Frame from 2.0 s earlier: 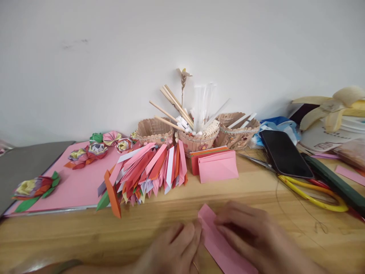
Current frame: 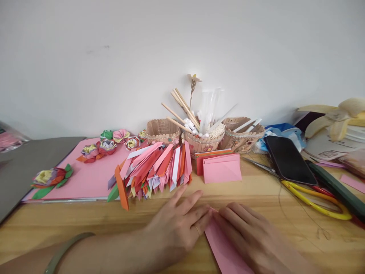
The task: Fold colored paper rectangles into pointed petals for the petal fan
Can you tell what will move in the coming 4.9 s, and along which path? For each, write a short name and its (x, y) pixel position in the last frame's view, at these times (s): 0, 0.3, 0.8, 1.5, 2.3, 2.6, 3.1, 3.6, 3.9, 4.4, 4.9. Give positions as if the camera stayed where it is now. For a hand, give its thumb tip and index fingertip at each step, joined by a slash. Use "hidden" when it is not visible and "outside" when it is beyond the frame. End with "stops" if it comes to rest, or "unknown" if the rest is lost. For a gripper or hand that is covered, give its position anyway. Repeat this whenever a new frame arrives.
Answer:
pink paper petal: (226, 248) (225, 247) (220, 252) (222, 253) (219, 227) (214, 219) stops
left hand: (204, 226)/(214, 211) (204, 227)/(211, 214) (206, 232)/(215, 217) (203, 231)/(213, 219) (208, 242)/(216, 238) (211, 244)/(211, 243) (209, 248)/(209, 250) (210, 241)/(208, 249) (208, 247)/(206, 255) (206, 245)/(205, 253) (216, 246)/(211, 253)
right hand: (233, 226)/(216, 224) (222, 226)/(209, 220) (227, 231)/(212, 223) (230, 231)/(212, 223) (224, 247)/(227, 263) (223, 238)/(223, 248) (220, 229)/(224, 241) (220, 232)/(227, 245) (220, 237)/(225, 249) (221, 228)/(225, 241) (222, 228)/(224, 236)

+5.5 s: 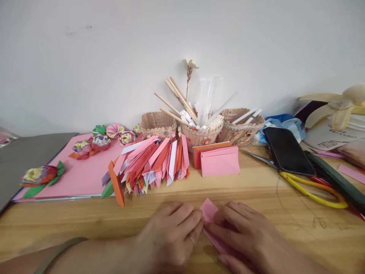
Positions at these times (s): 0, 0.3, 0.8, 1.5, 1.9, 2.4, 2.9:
pink paper petal: (219, 232) (226, 246) (227, 247) (226, 247) (228, 250) (216, 226) (215, 218)
left hand: (202, 230)/(206, 222) (202, 239)/(206, 228) (205, 229)/(209, 221) (205, 229)/(211, 220) (204, 226)/(207, 220) (201, 243)/(199, 234) (202, 229)/(199, 234)
right hand: (218, 247)/(210, 245) (218, 209)/(224, 217) (228, 223)/(214, 220) (234, 235)/(217, 227) (236, 233)/(222, 229) (254, 246)/(233, 234) (238, 224)/(227, 224)

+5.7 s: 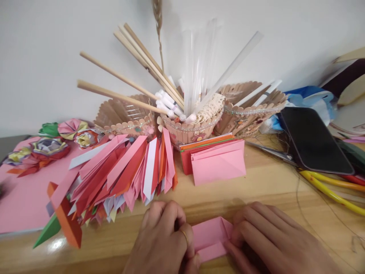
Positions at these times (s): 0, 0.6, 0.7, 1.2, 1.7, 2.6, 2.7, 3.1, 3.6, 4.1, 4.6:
pink paper petal: (208, 238) (209, 240) (208, 245) (212, 249) outside (209, 250) (209, 255) (208, 249) (206, 241) (205, 240) (210, 240)
left hand: (186, 244)/(184, 254) (192, 241)/(188, 239) (197, 244)/(189, 244) outside (199, 258)/(205, 230) outside/(201, 262) outside/(200, 265) (191, 259)/(190, 266) (191, 249)/(188, 259) (182, 235)/(181, 252) outside/(209, 250)
right hand: (235, 230)/(238, 246) outside/(224, 258) outside/(221, 256) outside/(235, 249) unknown

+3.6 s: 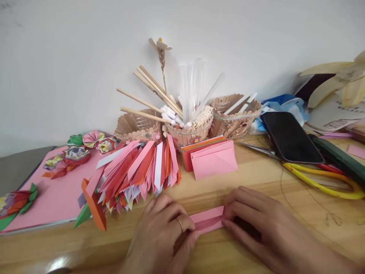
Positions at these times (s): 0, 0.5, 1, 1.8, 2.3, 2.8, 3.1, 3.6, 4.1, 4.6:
pink paper petal: (206, 221) (206, 221) (209, 220) (205, 220) (212, 217) (213, 222) (213, 223) (212, 224) (215, 225) (207, 231)
left hand: (195, 227)/(193, 235) (188, 218)/(187, 231) (209, 252)/(210, 230) (199, 248)/(208, 229) (204, 260)/(208, 235) (197, 265)/(214, 246) (198, 268)/(210, 247) (198, 266)/(210, 247) (192, 273)/(209, 250) (204, 256)/(201, 251)
right hand: (227, 217)/(228, 230) (226, 211)/(229, 225) (239, 233)/(214, 216) (235, 255)/(206, 222) (248, 230)/(222, 212) outside/(207, 225) outside/(207, 226) outside/(207, 233) (252, 218)/(230, 199) (227, 251)/(209, 237)

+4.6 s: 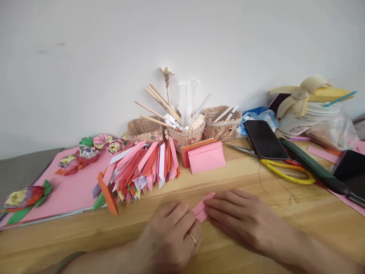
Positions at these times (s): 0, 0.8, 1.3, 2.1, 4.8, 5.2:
left hand: (199, 226)/(197, 226) (191, 211)/(189, 222) (186, 207)/(197, 206) (184, 214)/(186, 222) unknown
right hand: (216, 219)/(203, 214) (205, 200)/(208, 207) (204, 196)/(208, 203) (212, 190)/(210, 201) (211, 152)/(213, 141) (207, 152)/(208, 140)

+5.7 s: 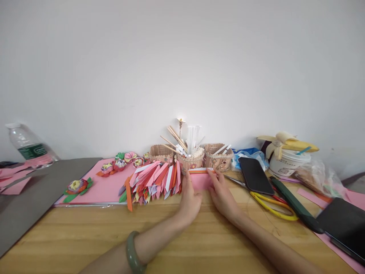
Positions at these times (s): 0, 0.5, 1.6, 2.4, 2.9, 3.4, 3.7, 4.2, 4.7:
orange paper rectangle: hidden hidden hidden (200, 173) (204, 168) (205, 232) (199, 229) (198, 217) (198, 220)
left hand: (199, 195)/(186, 168) (200, 199)/(190, 169) (199, 194)/(187, 169) (197, 198)/(190, 172) (210, 206)/(216, 198) (199, 245)/(193, 235) (193, 241)/(190, 244) (185, 214)/(190, 220) (180, 219)/(183, 222)
right hand: (204, 180)/(205, 171) (205, 182)/(205, 171) (205, 179)/(207, 170) (211, 173)/(211, 167) (216, 165)/(216, 160) (223, 229)/(226, 235) (219, 232)/(217, 237) (213, 216)/(215, 224) (213, 217)/(212, 216)

